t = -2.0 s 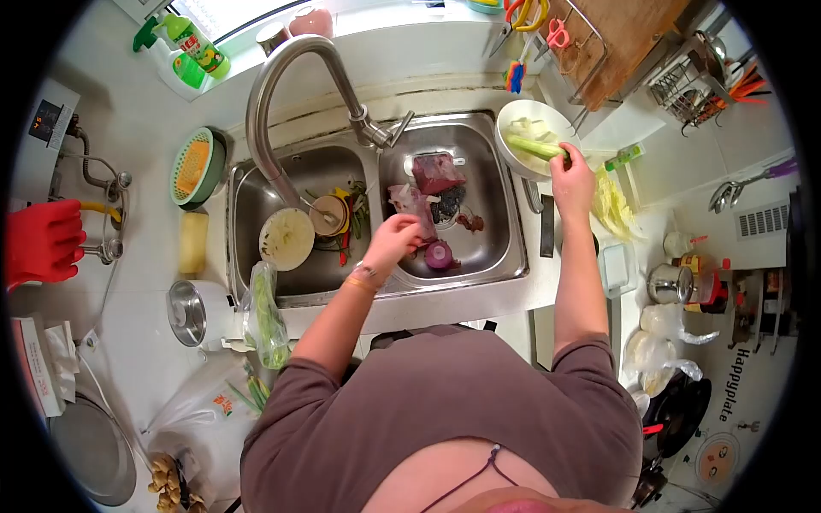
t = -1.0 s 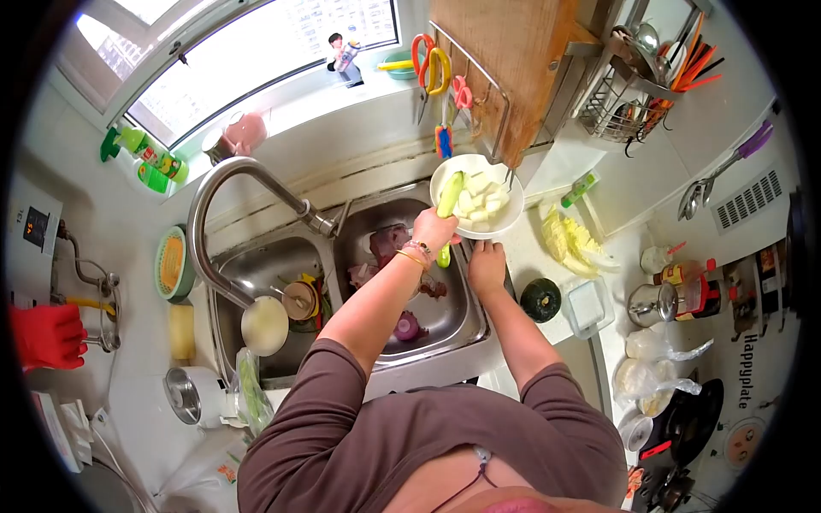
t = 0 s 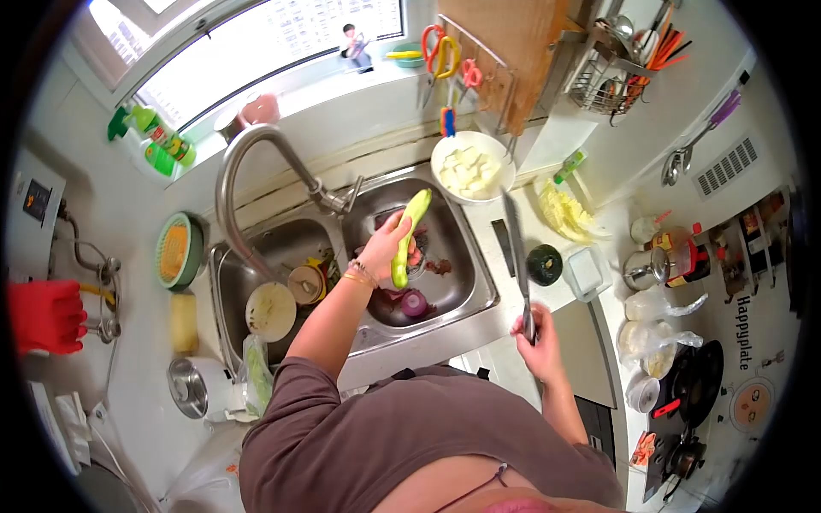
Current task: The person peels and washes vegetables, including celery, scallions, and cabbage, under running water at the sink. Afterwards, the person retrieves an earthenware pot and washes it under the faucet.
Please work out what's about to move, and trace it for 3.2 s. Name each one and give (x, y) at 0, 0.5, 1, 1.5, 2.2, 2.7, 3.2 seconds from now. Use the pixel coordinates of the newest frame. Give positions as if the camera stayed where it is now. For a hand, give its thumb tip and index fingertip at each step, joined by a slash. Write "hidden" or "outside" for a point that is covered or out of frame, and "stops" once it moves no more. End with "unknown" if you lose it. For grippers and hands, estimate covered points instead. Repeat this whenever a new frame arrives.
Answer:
peeled pale green gourd: (405, 236) (341, 331) (304, 332) (319, 300) (314, 315) (346, 291) (469, 184)
steel cleaver: (518, 253) (354, 303) (404, 269) (348, 320) (395, 284) (456, 258) (503, 257)
left hand: (414, 220)/(416, 213) (353, 301)/(361, 301) (311, 308)/(318, 297) (327, 307)/(335, 300) (315, 311)/(320, 299) (336, 281)/(355, 281) (456, 179)/(466, 187)
right hand: (518, 333)/(530, 300) (398, 308)/(382, 285) (426, 298)/(428, 296) (395, 328)/(376, 302) (420, 315)/(416, 307) (473, 305)/(484, 279) (497, 299)/(514, 277)

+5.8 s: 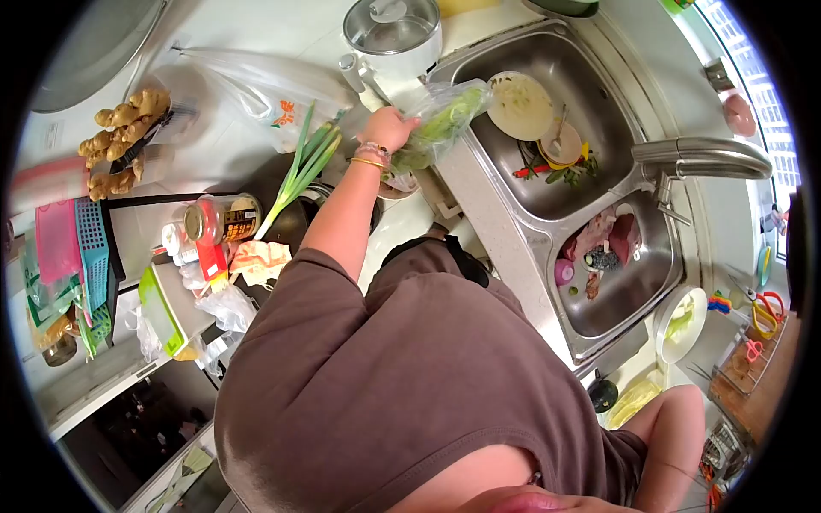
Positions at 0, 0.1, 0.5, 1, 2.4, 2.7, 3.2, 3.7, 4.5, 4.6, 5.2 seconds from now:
clear plastic bag: hidden (437, 120) (445, 125) (464, 156) (531, 172) (533, 176) (532, 163) (536, 178) (576, 170) (578, 166) (590, 170)
long leafy celery bunch: hidden (438, 127) (444, 149) (470, 164) (522, 208) (537, 222) (534, 217) (550, 225) (551, 228) (550, 227) (559, 227)

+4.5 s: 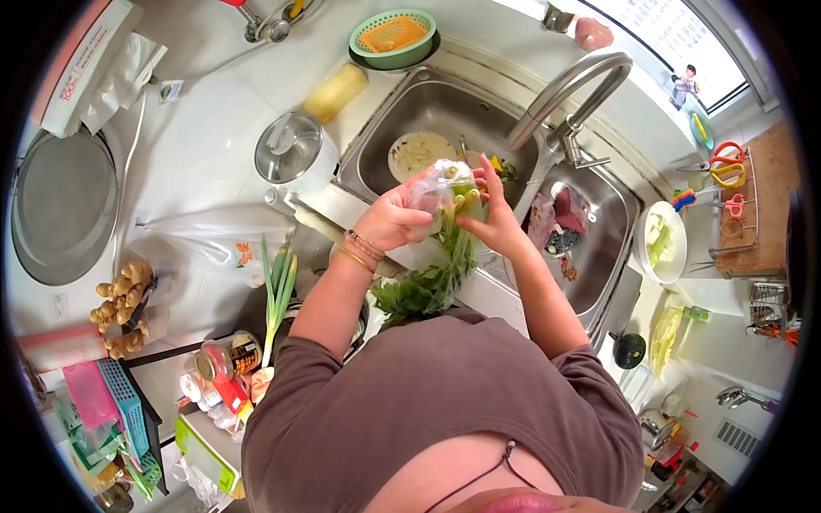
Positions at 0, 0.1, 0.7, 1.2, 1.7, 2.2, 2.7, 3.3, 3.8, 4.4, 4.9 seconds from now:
clear plastic bag: (441, 199) (440, 195) (451, 191) (437, 187) (445, 217) (453, 246) (448, 251) (424, 207) (416, 200) (385, 217) (333, 221)
long leafy celery bunch: (455, 250) (454, 249) (456, 246) (459, 233) (464, 224) (474, 225) (464, 217) (598, 134) (665, 210) (557, 240) (513, 246)
smaller leafy celery bunch: hidden hidden hidden hidden hidden (455, 206) (444, 200) (423, 188) (398, 195) (369, 205) (352, 215)
left hand: (428, 216)/(442, 175) (425, 211)/(442, 174) (439, 157)/(449, 158) (424, 167)/(436, 163) (466, 205)/(459, 171) (469, 212)/(468, 184) (461, 201)/(456, 179) (423, 184)/(411, 178) (395, 174)/(391, 162) (356, 188)/(343, 180) (372, 200)/(379, 187)
right hand: (454, 227)/(480, 160) (453, 238)/(477, 163) (458, 216)/(471, 161) (469, 200)/(480, 184) (463, 197)/(472, 157) (470, 199)/(475, 171) (486, 200)/(485, 164) unknown

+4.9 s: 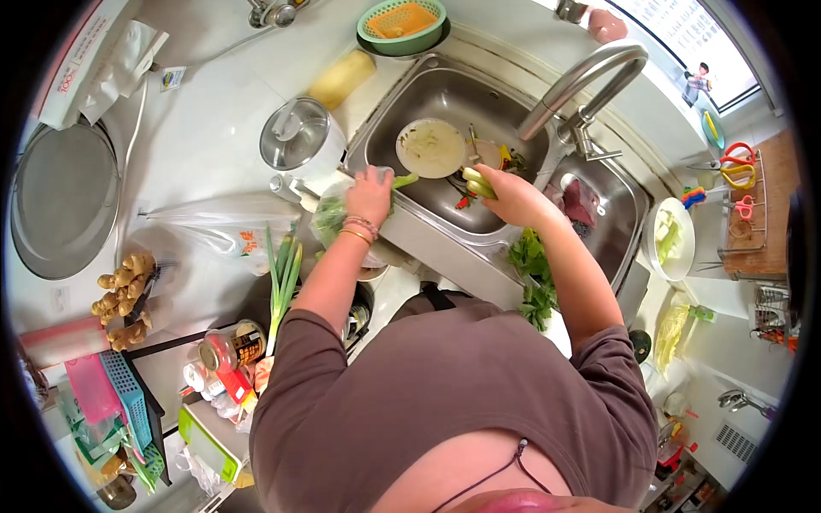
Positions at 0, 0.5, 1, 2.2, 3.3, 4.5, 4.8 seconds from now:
clear plastic bag: (340, 209) (350, 201) (353, 193) stops
long leafy celery bunch: (523, 237) (533, 224) (535, 176) (452, 222) (452, 218) (476, 223) (474, 219)
left hand: (380, 188)/(387, 175) (392, 182)/(385, 164) (543, 174)/(554, 133) (484, 186)/(488, 180) (453, 161)/(456, 166) (516, 163)/(506, 166) (511, 161)/(508, 157)
right hand: (488, 202)/(477, 170) (501, 191)/(491, 148) (542, 90)/(547, 39) (602, 159)/(604, 152) (482, 145)/(474, 149) (506, 175)/(508, 173) (505, 173)/(505, 171)

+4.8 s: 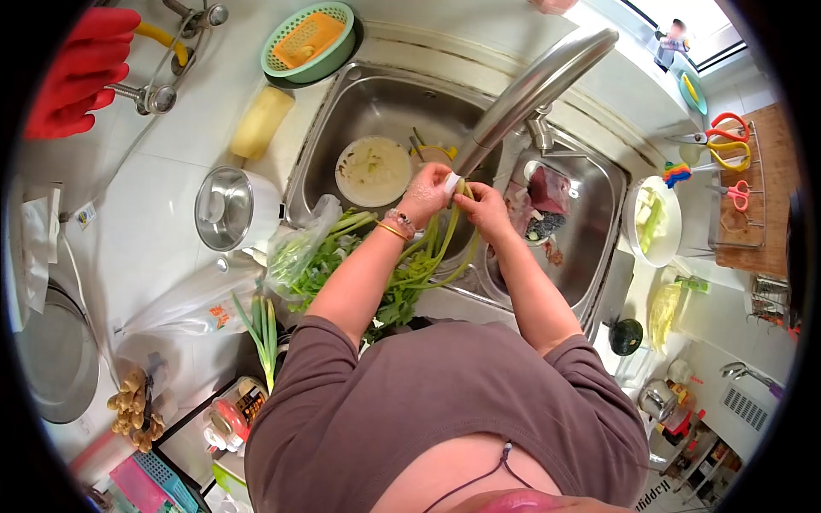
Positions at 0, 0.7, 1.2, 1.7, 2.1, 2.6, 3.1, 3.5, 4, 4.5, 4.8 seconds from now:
long leafy celery bunch: (427, 256) (419, 259) (417, 263) (420, 260) (427, 258) (421, 251) (449, 211) (457, 216) (477, 194) (513, 213) (538, 222)
left hand: (458, 183)/(454, 175) (444, 203)/(434, 202) (437, 202)/(433, 202) (457, 191)/(451, 195) (465, 196)/(464, 201) (421, 146)/(439, 158) (479, 215)/(463, 217) (498, 193)/(492, 177) (463, 201)/(458, 195) (415, 180)/(432, 169) (433, 168)/(441, 167)
right hand: (453, 197)/(454, 192) (443, 188)/(441, 190) (441, 196)/(437, 191) (460, 195)/(460, 190) (472, 190)/(466, 194) (420, 171)/(419, 167) (557, 107)/(545, 121) (524, 134)/(515, 152) (628, 135)/(597, 163) (688, 177)/(656, 189) (707, 249)/(681, 250)

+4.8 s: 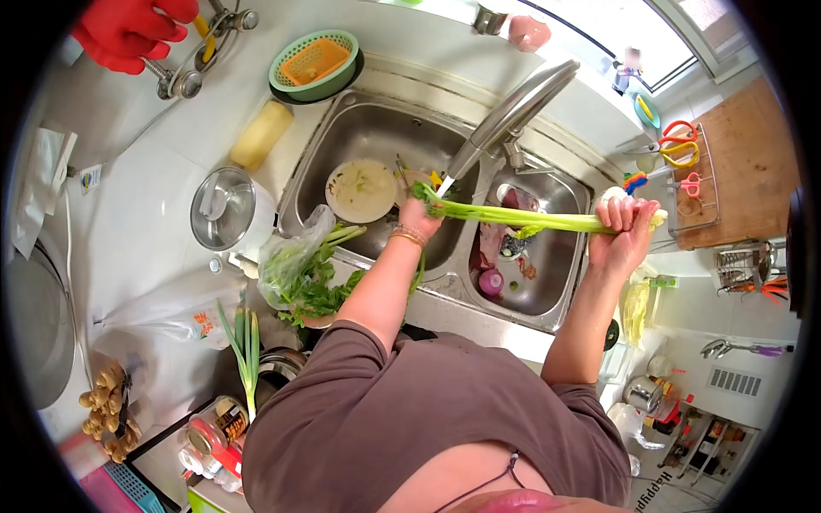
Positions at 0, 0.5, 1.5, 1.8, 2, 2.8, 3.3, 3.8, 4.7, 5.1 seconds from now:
long leafy celery bunch: (520, 218) (551, 196) (523, 172) (518, 168) (528, 169) (503, 197) (507, 197) (512, 195) (523, 174) (510, 215)
left hand: (420, 185)/(427, 184) (444, 207)/(446, 208) (431, 191)/(432, 187) (465, 207)/(464, 195) (477, 206)/(472, 195) (425, 207)/(439, 200) (448, 199)/(446, 201) (453, 197)/(446, 201) (439, 200)/(445, 208) (436, 173)/(440, 173)
right hand: (660, 207)/(640, 211) (717, 181)/(696, 185) (643, 163)/(631, 167) (639, 148)/(629, 155) (645, 150)/(635, 157) (637, 171)/(626, 175) (634, 166)/(624, 175) (636, 163)/(625, 173) (644, 144)/(623, 153) (655, 225)/(628, 230)

